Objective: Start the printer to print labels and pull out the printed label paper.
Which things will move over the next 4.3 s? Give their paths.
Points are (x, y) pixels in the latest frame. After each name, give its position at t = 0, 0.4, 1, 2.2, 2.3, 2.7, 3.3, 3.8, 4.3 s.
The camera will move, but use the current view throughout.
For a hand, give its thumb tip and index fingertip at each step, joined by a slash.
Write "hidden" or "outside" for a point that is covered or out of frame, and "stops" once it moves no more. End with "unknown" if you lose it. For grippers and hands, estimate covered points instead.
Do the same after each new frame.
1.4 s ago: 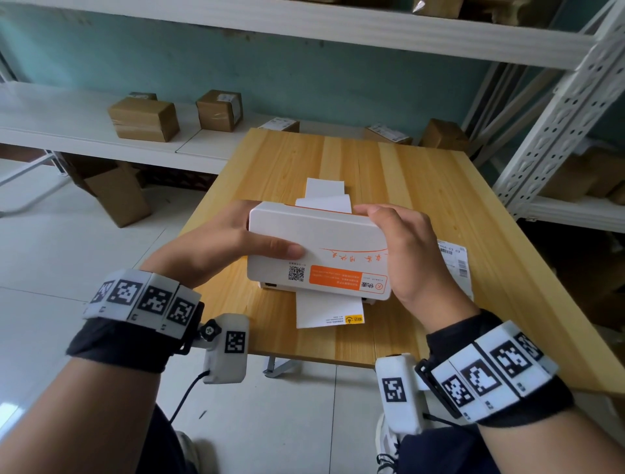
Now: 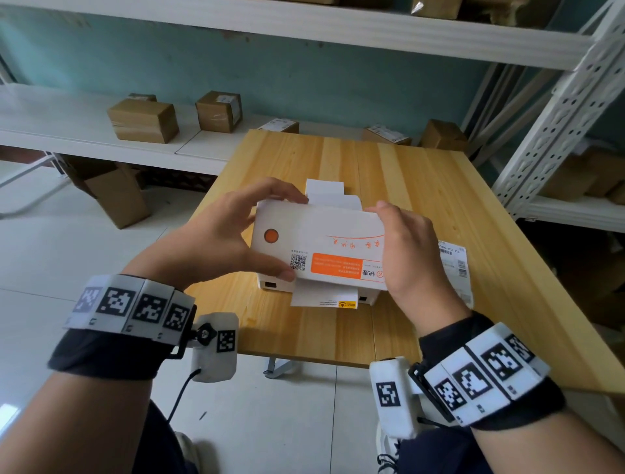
white label paper strip: (325, 295) (325, 295) (325, 295) (307, 303) (305, 303) (302, 288) stops
left hand: (294, 276)/(305, 209) (298, 282)/(319, 201) (306, 290)/(323, 200) (301, 274)/(268, 239) (298, 274)/(265, 239) (296, 274)/(264, 241) (299, 272)/(277, 254) (305, 269)/(311, 205) (305, 267)/(309, 208)
right hand: (376, 203)/(366, 235) (372, 207)/(370, 242) (371, 213)/(364, 240) (327, 341)/(337, 313) (326, 333)/(342, 317) (314, 311)/(333, 308) (310, 299)/(328, 301) (311, 297)/(328, 298) (313, 291)/(329, 293)

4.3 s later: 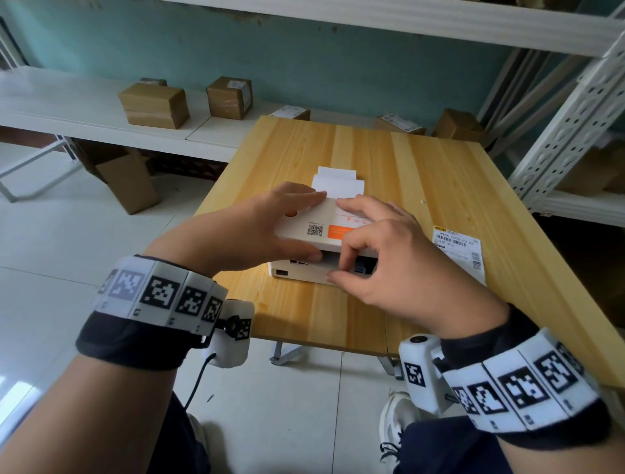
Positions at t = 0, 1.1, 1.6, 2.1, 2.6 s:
left hand: (319, 253)/(323, 194) (309, 285)/(327, 198) (307, 287)/(326, 198) (307, 278)/(327, 199) (331, 263)/(329, 196)
right hand: (327, 277)/(343, 279) (329, 296)/(348, 286) (355, 286)/(355, 283) (354, 281)/(374, 280) (344, 275)/(375, 282)

